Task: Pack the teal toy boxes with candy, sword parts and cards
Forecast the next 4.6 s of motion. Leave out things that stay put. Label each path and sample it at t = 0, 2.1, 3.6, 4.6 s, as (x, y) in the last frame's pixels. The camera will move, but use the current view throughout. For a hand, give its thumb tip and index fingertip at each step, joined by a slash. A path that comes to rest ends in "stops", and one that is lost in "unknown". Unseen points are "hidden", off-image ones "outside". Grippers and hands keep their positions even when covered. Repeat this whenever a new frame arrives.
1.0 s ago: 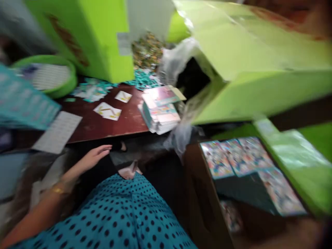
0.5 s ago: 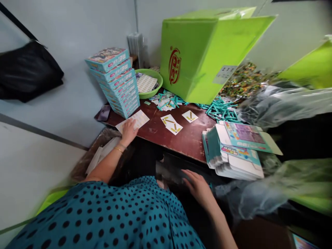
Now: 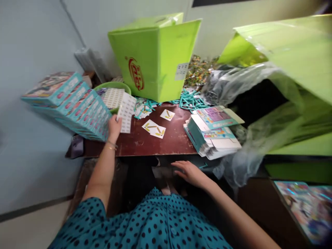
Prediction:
white label sheet: (126, 113) hidden (120, 95) (120, 95)
teal toy box: (217, 118) (166, 160) (161, 184) (144, 144)
right hand: (176, 171)/(170, 165) (179, 161)/(179, 148) (164, 170)/(157, 165) (143, 153)/(141, 142)

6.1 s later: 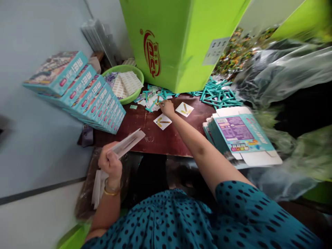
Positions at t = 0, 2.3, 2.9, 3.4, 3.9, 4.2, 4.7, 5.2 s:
teal toy box: (126, 145) (136, 131) stops
teal plastic stick tool: hidden (179, 122) (193, 108) (173, 131) (177, 135) (178, 148) (179, 143) (173, 138)
clear bag of colorful candy: hidden hidden (211, 95) (179, 124) (184, 129) (186, 132) (191, 136) (201, 129)
black perforated pickaxe piece: hidden hidden hidden hidden (325, 101) (183, 130) (177, 132) (177, 127)
left hand: (109, 150)/(116, 146) (183, 115)/(181, 114) (188, 99)/(194, 104) (177, 120)/(180, 119) (179, 120)/(179, 121) (182, 129)/(183, 131) (175, 129)/(176, 129) (173, 126)/(173, 124)
right hand: (162, 104)/(161, 104) (205, 89)/(206, 93) (219, 96)/(210, 100) (313, 94)/(329, 91) (313, 104)/(320, 92) (183, 153)/(177, 138) (193, 134)/(190, 131) (205, 125)/(203, 124)

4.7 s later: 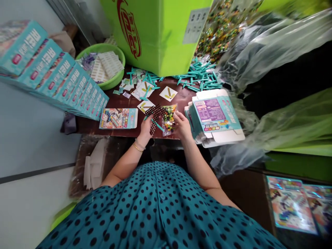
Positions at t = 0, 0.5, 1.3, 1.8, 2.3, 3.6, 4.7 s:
teal toy box: (119, 118) (119, 118) (119, 118) (119, 118) (119, 118) (118, 122) (138, 119)
teal plastic stick tool: (158, 126) (152, 123) (171, 129) (172, 132) (157, 133) (137, 118) hidden
clear bag of colorful candy: (168, 119) (178, 113) (162, 118) (174, 110) (160, 128) (136, 130) hidden
black perforated pickaxe piece: (155, 116) (156, 111) (160, 111) (163, 118) (166, 124) (143, 138) hidden
left hand: (154, 113)/(154, 114) (152, 111)/(152, 109) (145, 106)/(152, 105) (169, 136)/(172, 130) (159, 129)/(156, 124) (115, 129)/(118, 120) (125, 114)/(130, 109)
right hand: (168, 116)/(168, 115) (182, 108)/(181, 107) (165, 112)/(166, 112) (176, 114)/(176, 110) (166, 138)/(161, 129) (140, 128)/(141, 125) (149, 104)/(145, 99)

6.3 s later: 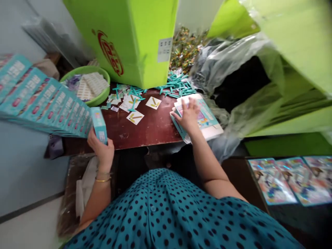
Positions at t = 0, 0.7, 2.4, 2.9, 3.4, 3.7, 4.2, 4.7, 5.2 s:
teal toy box: (99, 125) (103, 131) stops
teal toy box: (200, 116) (163, 123) (220, 172) (208, 169) (180, 166) (161, 161) (152, 138) (138, 139) (115, 140)
white pickaxe picture card: (135, 117) (135, 117) (135, 117) (135, 117) (135, 117) (135, 117) (135, 117) (135, 117) (142, 131)
left hand: (113, 139)/(98, 129) (149, 126)/(144, 122) unknown
right hand: (169, 115)/(176, 102) (150, 137)/(148, 130) (189, 143)/(184, 145) (183, 153)/(176, 152) (164, 153)/(157, 151) (162, 152)/(155, 151) (151, 151)/(146, 141) (155, 139)/(154, 132) (145, 144)/(141, 134)

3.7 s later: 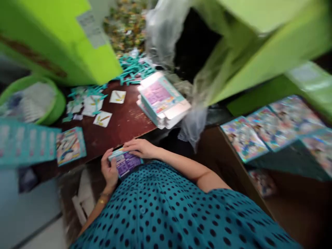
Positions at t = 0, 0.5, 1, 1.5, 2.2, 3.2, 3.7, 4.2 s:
teal toy box: (126, 162) (115, 139) (106, 144) (77, 156) (72, 158) (64, 166) (83, 155) (88, 153)
white pickaxe picture card: (103, 119) (103, 119) (103, 119) (117, 131) hidden hidden hidden hidden
left hand: (115, 156)/(114, 152) (77, 158)/(81, 151) (126, 149)/(110, 140) (67, 163)/(75, 161) (55, 163)/(71, 158) (54, 178)/(64, 167) (94, 161)/(98, 156) (110, 157)/(112, 151)
right hand: (131, 150)/(124, 151) (118, 153)/(110, 144) (120, 139)/(119, 131) (120, 144)/(113, 135) (53, 149)/(61, 149) (85, 127)/(89, 127) (103, 167)/(100, 165) (107, 157)/(108, 155)

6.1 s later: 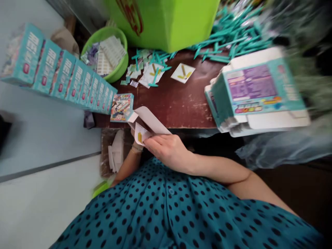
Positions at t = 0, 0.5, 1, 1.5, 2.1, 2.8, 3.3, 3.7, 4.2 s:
teal toy box: hidden hidden hidden (134, 112) (137, 118) (139, 124) (150, 113) (149, 110) (149, 108)
white pickaxe picture card: (142, 135) (164, 125) (172, 92) (178, 97) (178, 97) (178, 97) (178, 96) (178, 95) (167, 76)
small purple packet: (134, 84) (134, 84) (134, 84) (134, 84) (170, 122) hidden hidden hidden hidden
right hand: (147, 144)/(149, 148) (163, 128)/(162, 129) (159, 91)/(161, 76) (128, 88)/(128, 92) (172, 131)/(167, 126) (154, 128)/(142, 124) (180, 107)/(177, 104) (186, 110)/(183, 106) (174, 91)/(174, 83)

